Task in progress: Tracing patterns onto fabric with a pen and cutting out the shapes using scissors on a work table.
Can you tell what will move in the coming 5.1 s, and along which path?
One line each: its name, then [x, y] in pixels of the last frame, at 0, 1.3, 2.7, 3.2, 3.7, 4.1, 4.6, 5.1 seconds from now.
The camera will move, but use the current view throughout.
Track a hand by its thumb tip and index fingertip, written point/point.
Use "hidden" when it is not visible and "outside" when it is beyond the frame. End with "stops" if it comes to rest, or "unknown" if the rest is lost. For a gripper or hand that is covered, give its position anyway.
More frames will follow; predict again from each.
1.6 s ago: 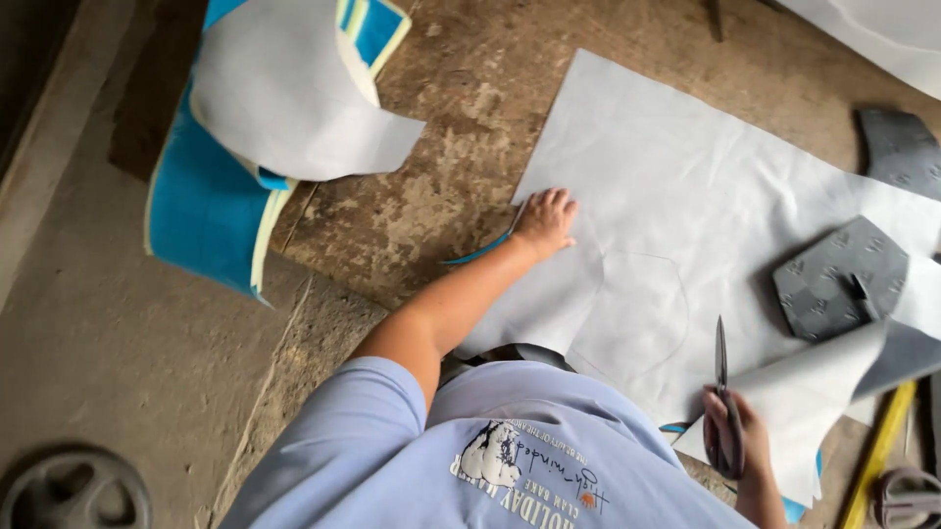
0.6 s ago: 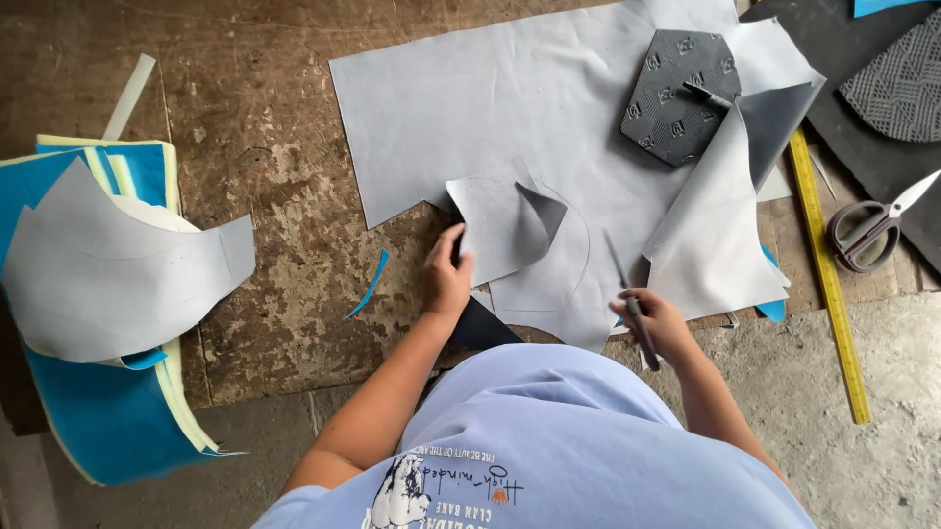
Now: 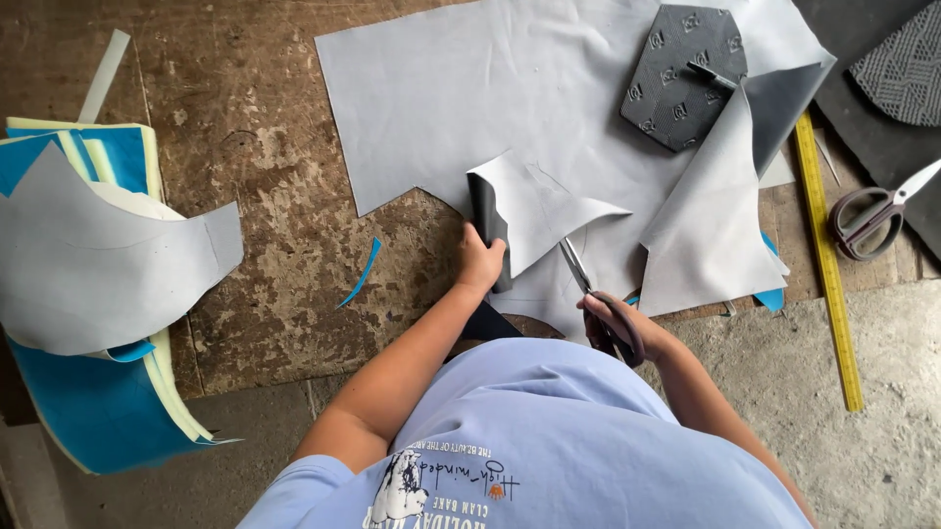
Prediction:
dark-handled fabric scissors: [595, 301] [590, 303] [601, 282] [609, 285] [613, 283] stops
gray hexagonal fabric piece: [529, 213] [539, 226] [515, 235] [526, 233] [531, 251] [476, 192] [496, 189] [539, 185]
left hand: [498, 243]/[483, 231] [526, 260]/[490, 245] [495, 278]/[479, 217] [495, 279]/[490, 212] [492, 291]/[506, 218] [461, 249]/[491, 185] [402, 181]/[481, 149] [546, 229]/[478, 137]
right hand: [581, 294]/[580, 320] [575, 290]/[574, 312] [590, 295]/[581, 280] [595, 304]/[588, 285] [599, 306]/[592, 278] [596, 301]/[589, 270] [587, 302]/[594, 264] [589, 298]/[584, 258]

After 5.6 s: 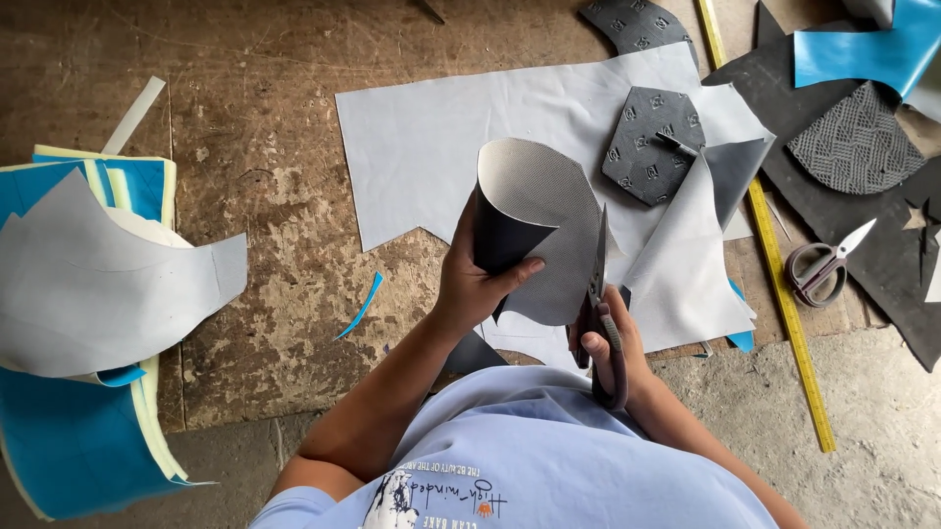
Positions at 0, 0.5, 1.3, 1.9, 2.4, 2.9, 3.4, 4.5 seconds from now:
dark-handled fabric scissors: [600, 312] [595, 315] [602, 321] [583, 321] [603, 418] [601, 426] [576, 429] [563, 369]
gray hexagonal fabric piece: [537, 228] [532, 226] [525, 262] [353, 234] [85, 274] [143, 260] stops
left hand: [538, 267]/[479, 183] [524, 266]/[474, 174] [511, 297]/[497, 195] [374, 279]/[334, 201] [127, 294]/[49, 285] [513, 284]/[525, 245] [528, 370]/[538, 339] [548, 345]/[542, 349]
right hand: [585, 335]/[577, 307] [580, 337]/[571, 313] [581, 348]/[580, 306] [561, 336]/[562, 310] [588, 422]/[587, 426] [594, 423]/[586, 440] [577, 420]/[559, 428] [567, 354]/[540, 374]

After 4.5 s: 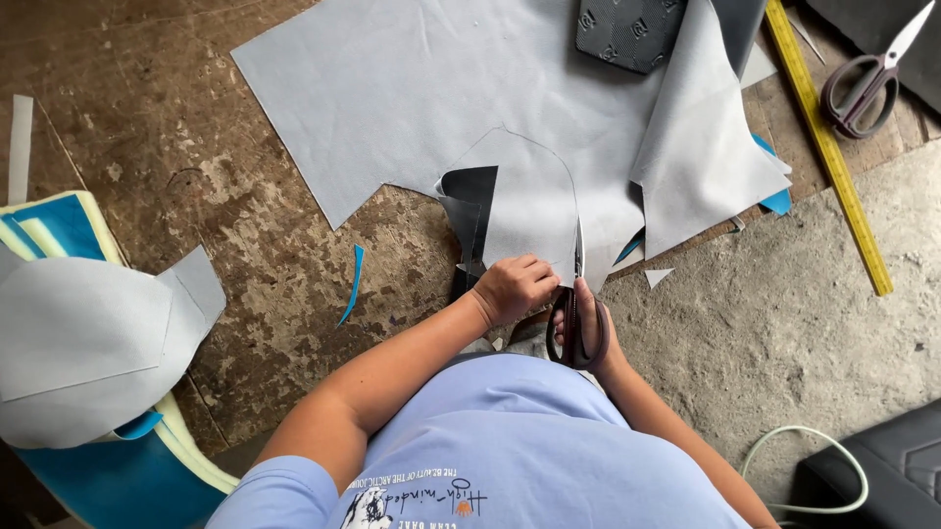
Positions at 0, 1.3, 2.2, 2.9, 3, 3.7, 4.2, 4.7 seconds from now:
dark-handled fabric scissors: [578, 297] [594, 221] [603, 175] [586, 156] [574, 149] [560, 140] [544, 106] [521, 89]
gray hexagonal fabric piece: [529, 209] [526, 208] [518, 211] [516, 213] [520, 208] [514, 202] [503, 199] [503, 199]
left hand: [555, 280]/[549, 285] [546, 283]/[541, 288] [541, 283]/[541, 283] [543, 283]/[544, 278] [543, 283]/[544, 278] [522, 195]/[506, 172] [552, 206]/[528, 178] [557, 213]/[538, 183]
right hand: [578, 280]/[554, 307] [587, 209]/[582, 229] [582, 174]/[598, 195] [565, 167]/[584, 176] [556, 155]/[570, 163] [542, 155]/[563, 160] [541, 125]/[558, 123] [538, 112]/[525, 104]

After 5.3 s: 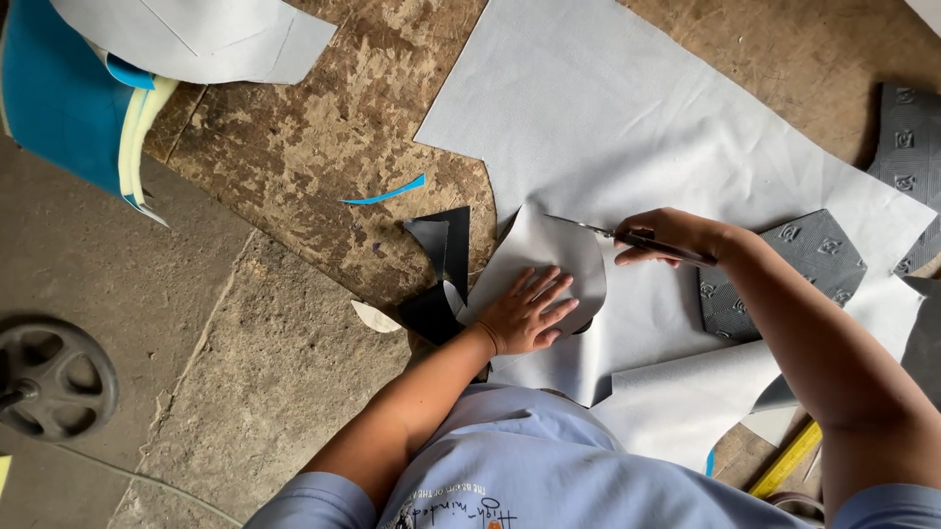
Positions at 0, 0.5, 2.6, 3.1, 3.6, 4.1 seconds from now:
dark-handled fabric scissors: [629, 240] [608, 235] outside outside outside outside
gray hexagonal fabric piece: [544, 272] [540, 272] hidden hidden [510, 414] [614, 382]
right hand: [618, 263]/[616, 249] [584, 256]/[588, 239] outside/[499, 523] outside outside outside/[496, 490]

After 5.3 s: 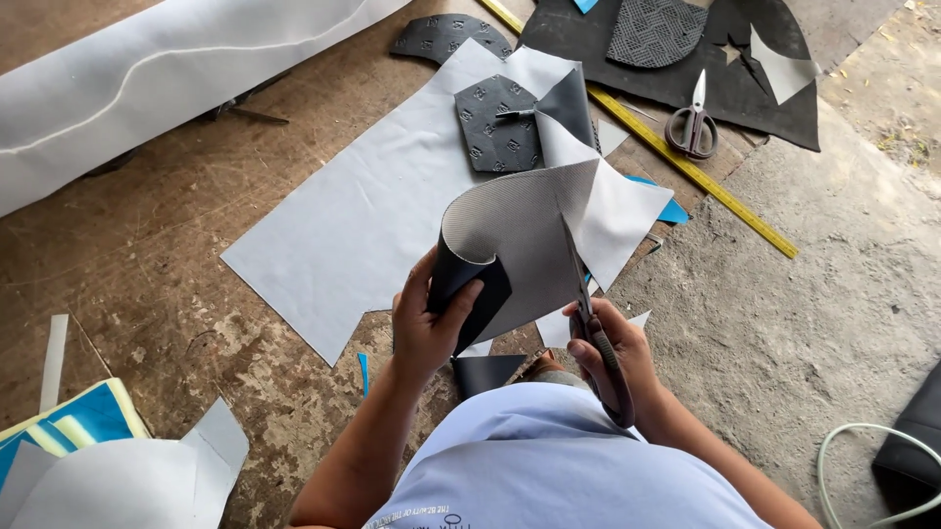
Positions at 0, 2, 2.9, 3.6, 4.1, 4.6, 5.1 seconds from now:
dark-handled fabric scissors: [591, 326] [588, 279] [616, 300] [616, 310] [612, 265] [530, 248] [541, 301]
gray hexagonal fabric piece: [515, 247] hidden [473, 209] [470, 223] [451, 238] [80, 497] [103, 525]
right hand: [571, 343]/[570, 313] [620, 281]/[655, 244] [594, 307]/[592, 268] [592, 321]/[591, 293] [573, 276]/[557, 267] [482, 284]/[476, 281] [500, 320]/[519, 298]

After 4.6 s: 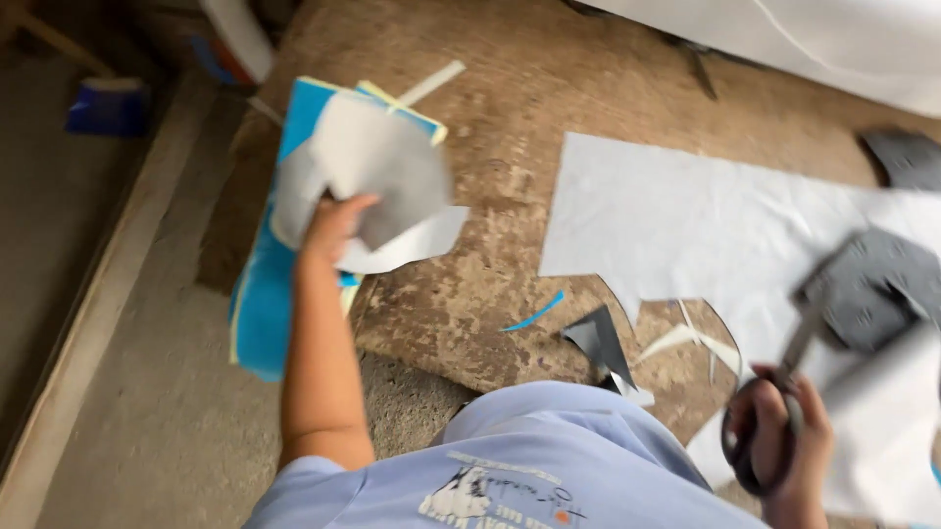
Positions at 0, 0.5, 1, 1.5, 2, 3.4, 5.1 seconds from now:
dark-handled fabric scissors: [779, 394] [714, 428] [830, 483] outside outside outside hidden
large gray fabric sheet with black reverse: [743, 279] [743, 279] [777, 302] [824, 306] outside outside outside
gray hexagonal fabric piece: [379, 169] [361, 194] [361, 194] [361, 194] [361, 194] [361, 194] [367, 207]
black embossed hexagonal template: [868, 289] [868, 289] [868, 289] [868, 289] [766, 289] outside hidden
black pen: [936, 300] [936, 300] [936, 300] [936, 300] [814, 287] outside [722, 408]
left hand: [375, 202]/[360, 183] [519, 233]/[508, 218] [558, 245]/[533, 205] [513, 264]/[485, 242] [624, 357]/[605, 339] [812, 402]/[822, 381] [357, 201]/[303, 191]
right hand: [767, 380]/[757, 370] [719, 411]/[742, 415] [861, 475]/[891, 487] outside [761, 298]/[813, 251] outside [695, 394]/[717, 395]

